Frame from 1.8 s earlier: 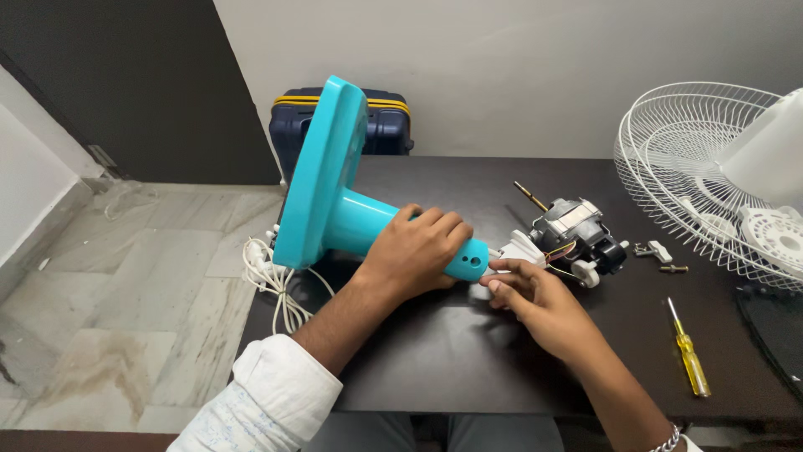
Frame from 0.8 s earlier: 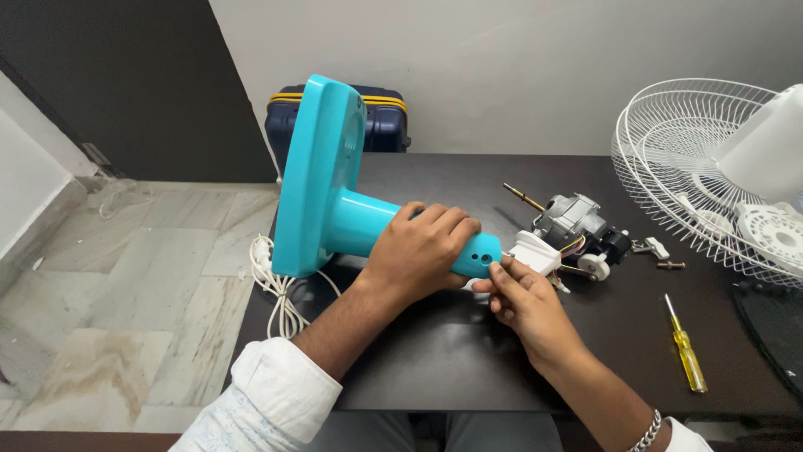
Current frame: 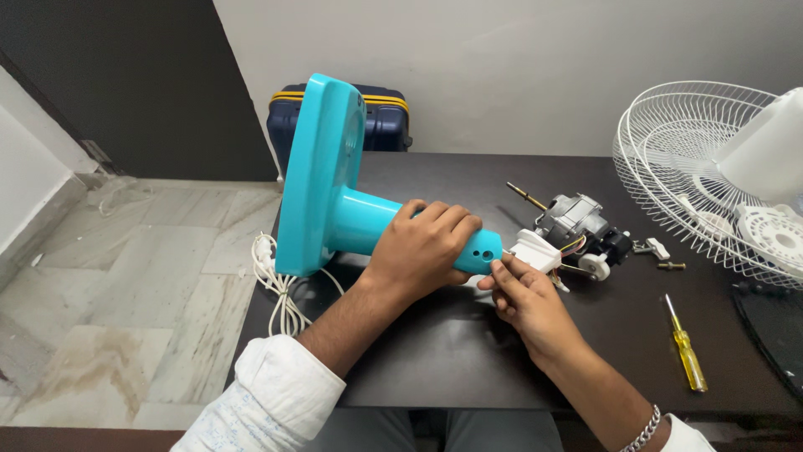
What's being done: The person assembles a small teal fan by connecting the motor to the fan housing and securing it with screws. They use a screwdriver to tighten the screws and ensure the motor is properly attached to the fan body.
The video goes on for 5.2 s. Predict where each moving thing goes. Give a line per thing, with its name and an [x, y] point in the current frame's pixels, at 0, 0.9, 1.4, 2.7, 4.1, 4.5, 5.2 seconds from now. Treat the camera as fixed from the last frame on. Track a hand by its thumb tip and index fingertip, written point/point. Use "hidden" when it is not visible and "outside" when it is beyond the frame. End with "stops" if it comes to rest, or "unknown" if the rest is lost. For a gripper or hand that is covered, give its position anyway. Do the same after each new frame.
white wing knob screw: [657, 249] [657, 249] [657, 249] [663, 233] [485, 255] [474, 265] [479, 262]
right hand: [497, 264]/[484, 264] [495, 261]/[480, 263] [536, 292]/[530, 281] [660, 241]/[669, 230] [499, 270]/[501, 257] [489, 283]/[483, 268] [487, 276]/[493, 267]

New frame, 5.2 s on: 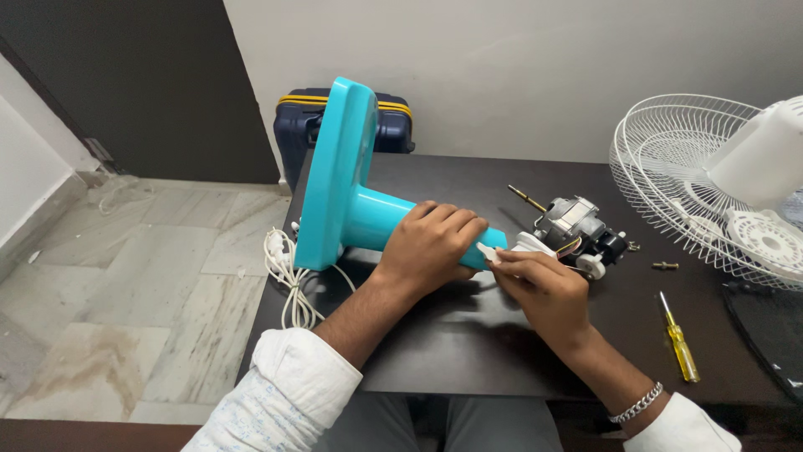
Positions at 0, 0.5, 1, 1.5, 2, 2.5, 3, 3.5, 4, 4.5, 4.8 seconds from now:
right hand: [493, 269]/[500, 261] [485, 272]/[495, 257] [493, 281]/[522, 246] [494, 292]/[521, 263] [482, 297]/[514, 247] [486, 275]/[481, 252] [478, 280]/[479, 251] [478, 267]/[484, 248] [482, 269]/[493, 241] [527, 250]/[530, 232] [583, 216]/[609, 193]

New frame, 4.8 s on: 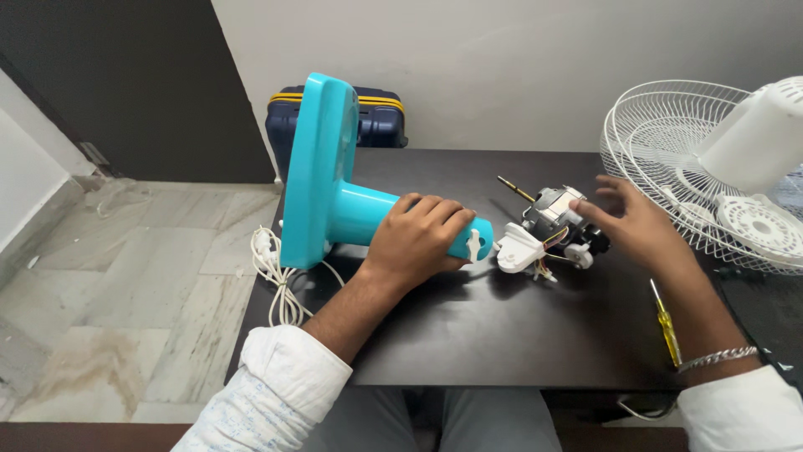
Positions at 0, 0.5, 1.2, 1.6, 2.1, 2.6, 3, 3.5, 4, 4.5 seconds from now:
fan motor with white bracket: [558, 217] [560, 218] [567, 215] [594, 182] [594, 196] [580, 213] [567, 221] stops
white wing knob screw: [473, 245] [473, 245] [474, 236] [473, 225] [474, 221] [470, 223] [476, 229] [472, 233] stops
left hand: [462, 256]/[470, 213] [459, 253]/[468, 214] [462, 248]/[472, 204] [464, 240]/[469, 191] [468, 233]/[470, 182] [464, 236]/[470, 185] [471, 244]/[476, 195] [460, 245]/[466, 205] stops
right hand: [574, 204]/[600, 180] [565, 222]/[581, 206] [572, 225]/[593, 200] [594, 204]/[628, 170] [586, 224]/[624, 194] [565, 236]/[586, 196] [547, 248]/[582, 193] [539, 249]/[569, 196] [552, 240]/[580, 192] [552, 236]/[574, 197]

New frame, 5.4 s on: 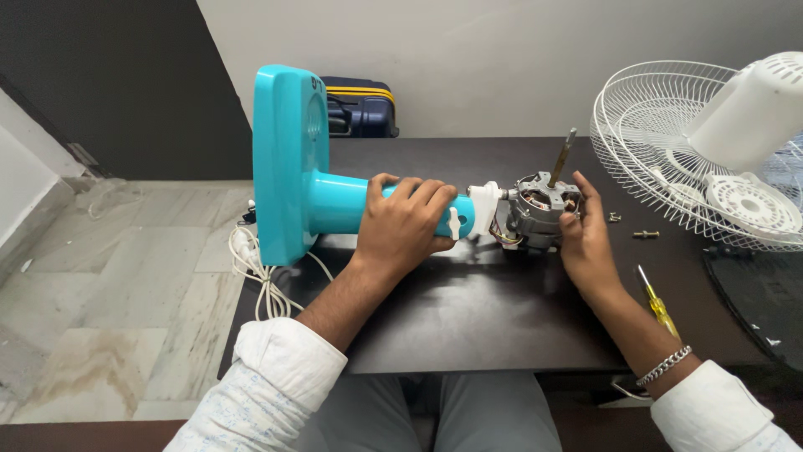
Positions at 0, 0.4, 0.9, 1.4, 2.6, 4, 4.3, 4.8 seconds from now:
brass bolt: [646, 235] [646, 235] [646, 235] [646, 235] [450, 278] [464, 270] [464, 272] [460, 280]
right hand: [567, 212]/[577, 175] [637, 182]/[622, 188] [673, 234]/[670, 218] [646, 238]/[649, 231] [457, 287]/[461, 286] [463, 282]/[479, 283] [471, 277]/[479, 280] [465, 288]/[477, 290]

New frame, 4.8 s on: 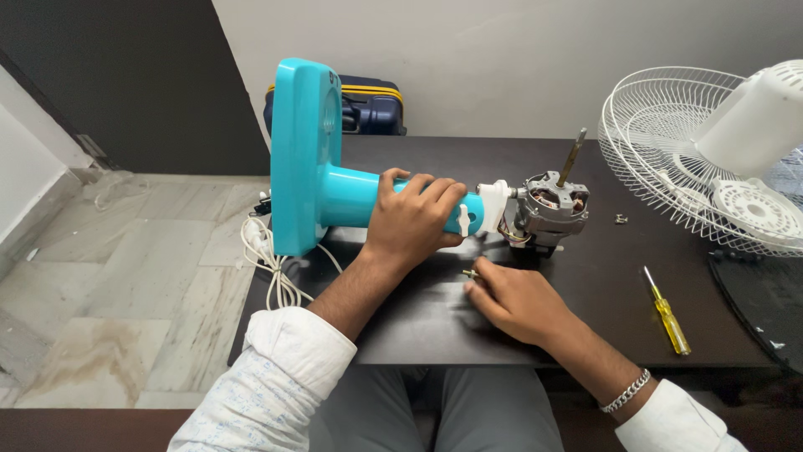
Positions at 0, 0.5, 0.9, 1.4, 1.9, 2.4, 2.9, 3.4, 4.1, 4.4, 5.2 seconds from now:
right hand: [473, 282]/[485, 285] [469, 282]/[486, 282] [467, 282]/[488, 283] [469, 275]/[486, 283] [470, 276]/[487, 284] [471, 277]/[488, 284] [476, 273]/[480, 269] [478, 285]/[474, 275] [481, 275]/[492, 271] [479, 278]/[485, 271] [470, 288]/[488, 288]

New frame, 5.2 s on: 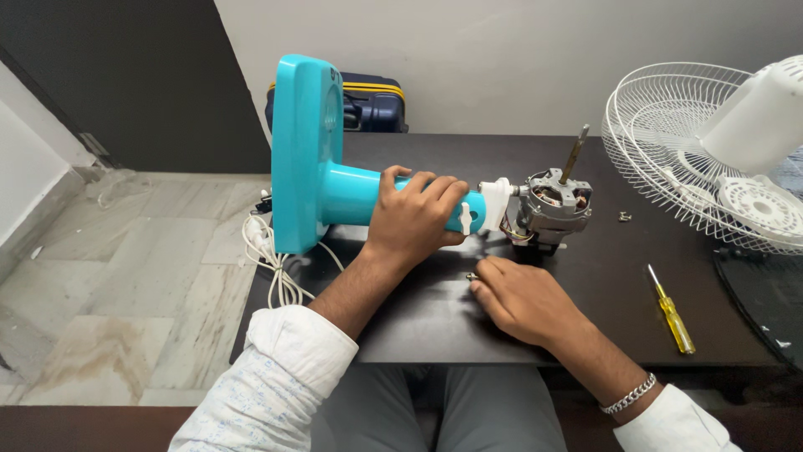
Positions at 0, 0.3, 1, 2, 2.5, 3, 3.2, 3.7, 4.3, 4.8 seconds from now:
brass bolt: [472, 276] [471, 276] [467, 256] [474, 263] stops
right hand: [472, 287]/[490, 286] [470, 283]/[488, 283] [467, 267]/[483, 266] [472, 275]/[486, 270] [472, 272]/[485, 268] [475, 266]/[483, 266] [473, 276]/[485, 267] [472, 271]/[487, 268] [476, 268]/[482, 265] [472, 274]/[486, 269]

